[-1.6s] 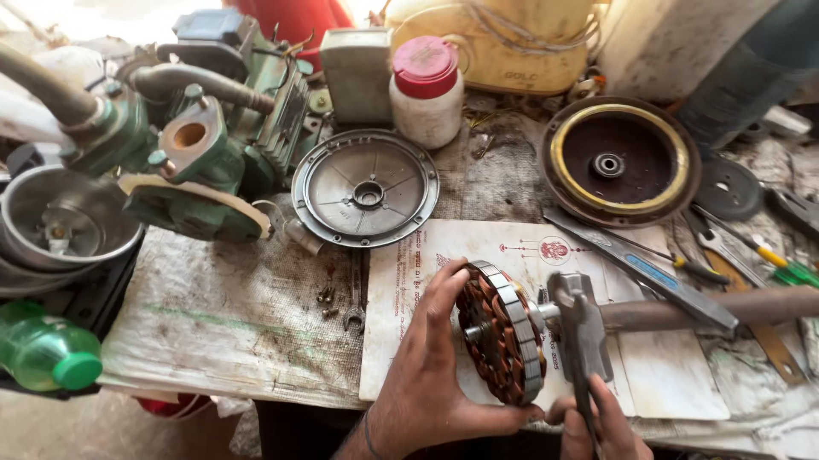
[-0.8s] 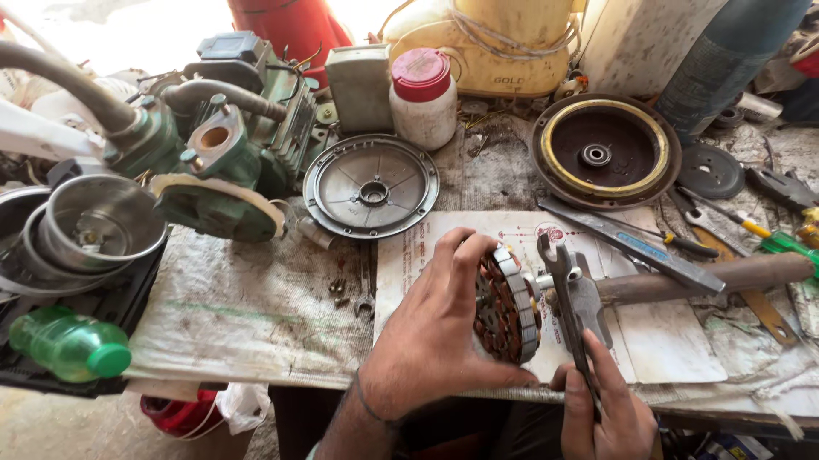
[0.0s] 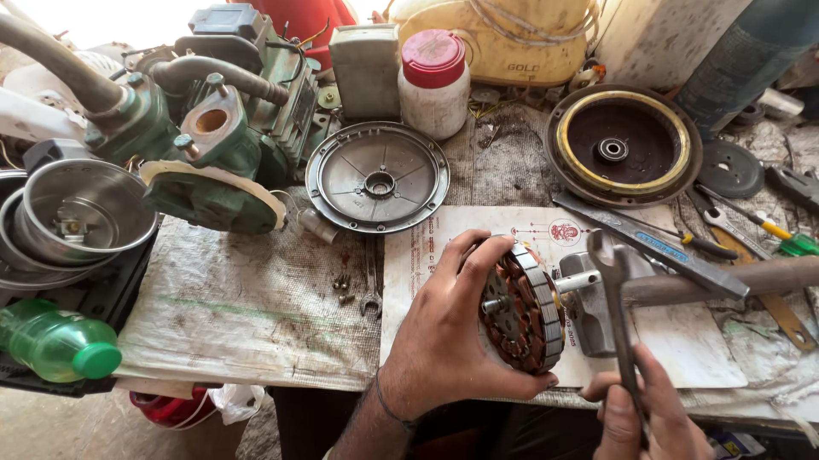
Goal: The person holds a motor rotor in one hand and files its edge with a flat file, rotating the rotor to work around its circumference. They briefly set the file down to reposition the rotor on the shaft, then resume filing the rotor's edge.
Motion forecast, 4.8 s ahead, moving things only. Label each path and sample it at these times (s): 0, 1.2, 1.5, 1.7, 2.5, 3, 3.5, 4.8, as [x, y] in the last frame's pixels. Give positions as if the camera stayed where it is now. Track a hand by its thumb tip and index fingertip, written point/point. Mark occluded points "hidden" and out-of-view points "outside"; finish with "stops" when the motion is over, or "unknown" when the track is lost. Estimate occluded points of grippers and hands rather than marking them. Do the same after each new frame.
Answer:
motor rotor with copper windings and shaft: [522, 308] [529, 302] [531, 303] [530, 299] [527, 297] [515, 297] [515, 292] [517, 286]
large open-ended steel wrench: [622, 335] [652, 285] [690, 282] [687, 268] [690, 348] [560, 306] [625, 343] [578, 310]
left hand: [543, 382]/[508, 234] [554, 390]/[522, 233] [554, 390]/[522, 233] [556, 385]/[520, 227] [549, 373]/[508, 215] [547, 373]/[487, 215] [549, 372]/[488, 210] [552, 376]/[496, 212]
right hand: [621, 378]/[643, 343] [630, 333]/[674, 335] [599, 343]/[675, 326] [600, 332]/[670, 318] [663, 359]/[669, 334] [577, 372]/[589, 329] [605, 362]/[622, 318] [584, 363]/[597, 322]

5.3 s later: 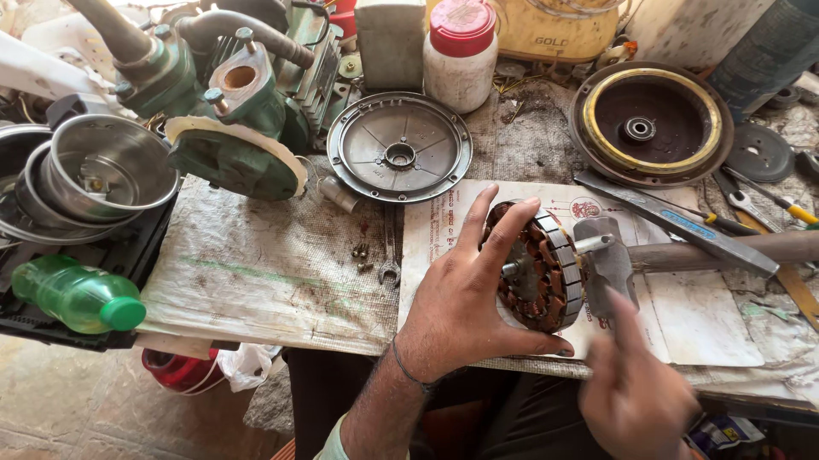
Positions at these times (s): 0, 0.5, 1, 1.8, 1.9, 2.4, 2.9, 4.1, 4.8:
motor rotor with copper windings and shaft: [541, 267] [541, 267] [539, 267] [539, 268] [538, 266] [538, 269] [540, 273] [538, 274] [503, 264]
large open-ended steel wrench: [609, 304] [650, 330] [595, 294] [608, 308] [595, 295] [607, 310] [649, 331] [640, 325] [633, 311]
left hand: [563, 355]/[530, 196] [564, 353]/[529, 194] [566, 353]/[529, 191] [563, 355]/[527, 195] [564, 352]/[528, 190] [549, 344]/[535, 202] [554, 349]/[526, 199] [540, 347]/[542, 207] [555, 330]/[467, 195]
right hand: [603, 347]/[619, 302] [617, 345]/[638, 308] [596, 346]/[612, 307] [600, 345]/[621, 306] [594, 346]/[609, 307] [601, 353]/[620, 311] [640, 359]/[661, 317] [630, 344]/[641, 312] [623, 354]/[645, 326]

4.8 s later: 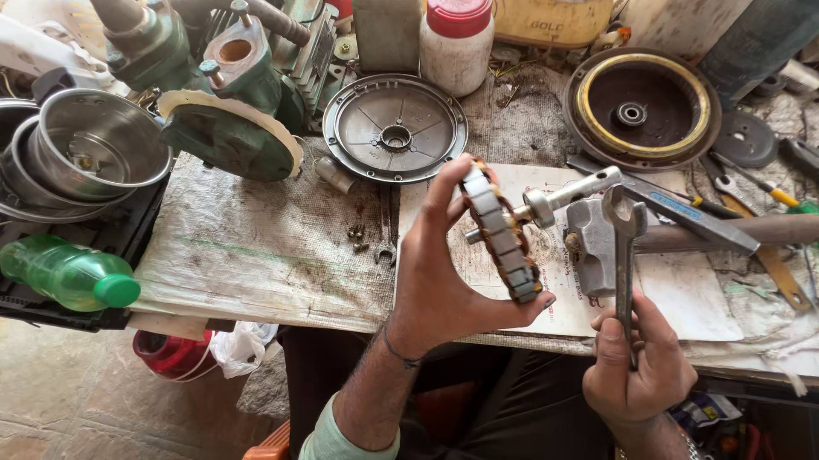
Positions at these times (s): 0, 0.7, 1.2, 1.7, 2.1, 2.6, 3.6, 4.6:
motor rotor with copper windings and shaft: [500, 233] [532, 247] [532, 244] [529, 242] [529, 238] stops
large open-ended steel wrench: [624, 281] [609, 282] [618, 277] [625, 304] [581, 269] [628, 288] [620, 290] [587, 266]
left hand: [549, 296]/[465, 164] [546, 325]/[529, 177] [535, 315]/[534, 176] [551, 322]/[510, 165] [553, 321]/[503, 165] [554, 318]/[501, 167] [558, 318]/[510, 171] [559, 315]/[509, 165]
right hand: [614, 322]/[636, 295] [604, 315]/[624, 288] [615, 321]/[635, 283] [618, 339]/[648, 304] [586, 321]/[602, 286] [623, 321]/[646, 283] [614, 313]/[630, 280] [592, 317]/[604, 282]

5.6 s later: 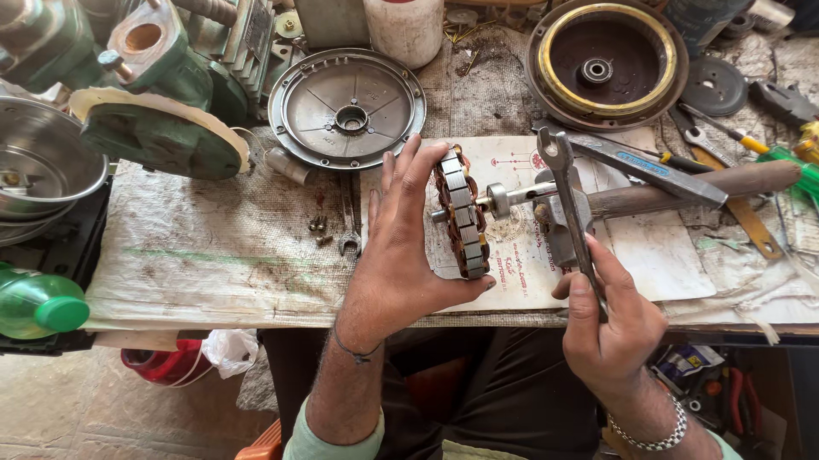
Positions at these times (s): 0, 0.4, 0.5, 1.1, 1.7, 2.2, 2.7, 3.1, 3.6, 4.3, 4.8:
motor rotor with copper windings and shaft: [463, 212] [471, 212] [466, 210] [455, 207] [457, 205] [472, 209] [472, 203] [468, 203] [471, 199] [475, 195] [482, 203]
large open-ended steel wrench: [575, 224] [567, 226] [568, 224] [561, 226] [567, 217] [591, 197] [604, 187] stops
flat file with black and yellow handle: [655, 155] [655, 155] [655, 155] [655, 155] [655, 155] [655, 155] [655, 155] [655, 155] [655, 155] [694, 130] [606, 241]
left hand: [494, 283]/[445, 136] [493, 289]/[451, 144] [493, 287]/[445, 140] [490, 281]/[424, 136] [494, 278]/[424, 131] [504, 271]/[492, 165] [505, 273]/[497, 187] [503, 273]/[489, 183] [503, 267]/[487, 180] [506, 262]/[489, 162] [504, 273]/[464, 139]
right hand: [581, 272]/[593, 237] [578, 274]/[588, 238] [579, 271]/[589, 236] [575, 270]/[584, 237] [581, 262]/[595, 231] [584, 259]/[607, 206] [638, 215]/[634, 195] [753, 184]/[765, 159] [689, 160]/[693, 147] [715, 138]/[714, 124] [605, 263]/[617, 208]

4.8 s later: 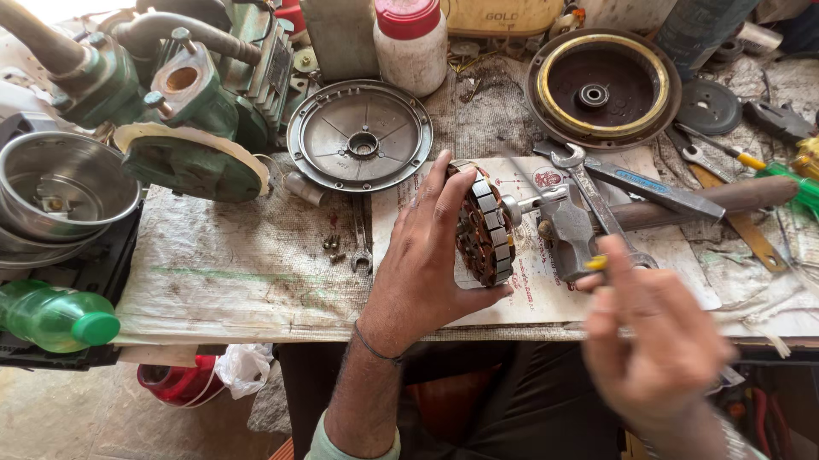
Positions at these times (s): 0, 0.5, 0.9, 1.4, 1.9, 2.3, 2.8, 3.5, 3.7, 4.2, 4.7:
flat file with black and yellow handle: [598, 263] [508, 233] [514, 238] [520, 233] [520, 232] [497, 228] [500, 234] [501, 230] [507, 237] [501, 225] [506, 227]
left hand: [508, 295]/[467, 168] [513, 293]/[455, 159] [515, 296]/[456, 169] [534, 289]/[458, 171] [534, 280]/[455, 164] [530, 287]/[459, 166] [536, 280]/[452, 159] [529, 280]/[451, 161] [531, 280]/[452, 160] [532, 280]/[460, 167] [533, 280]/[457, 166]
right hand: [607, 284]/[615, 231] [544, 303]/[534, 246] [525, 295]/[523, 244] [532, 289]/[531, 243] [544, 290]/[541, 247] [515, 286]/[507, 230] [521, 289]/[512, 235] [525, 299]/[519, 243] [519, 292]/[512, 236] [522, 286]/[517, 231] [519, 284]/[511, 224]

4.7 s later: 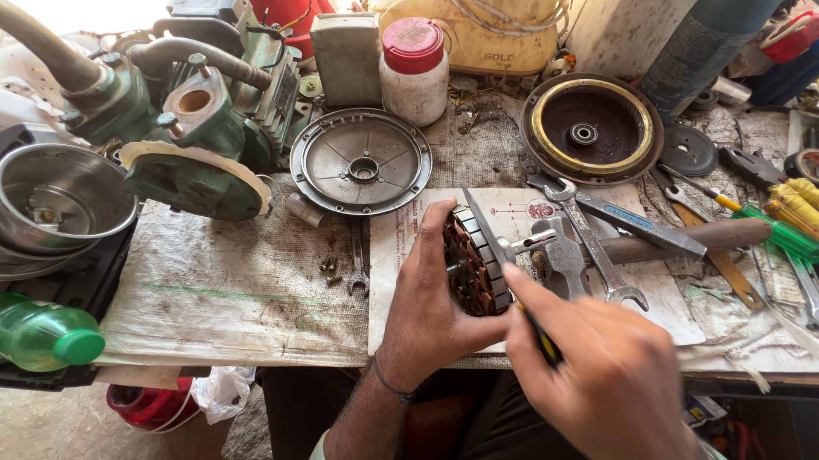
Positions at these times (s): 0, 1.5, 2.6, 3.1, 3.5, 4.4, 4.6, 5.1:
flat file with black and yellow handle: [504, 264] [510, 258] [500, 276] [489, 261] [527, 255] [499, 262] [502, 264] [502, 270]
right hand: [511, 317]/[505, 258] [543, 321]/[531, 264] [513, 317]/[501, 267] [505, 308]/[494, 262] [553, 298]/[547, 263] [518, 306]/[508, 263] [519, 304]/[509, 263] [521, 312]/[512, 271]

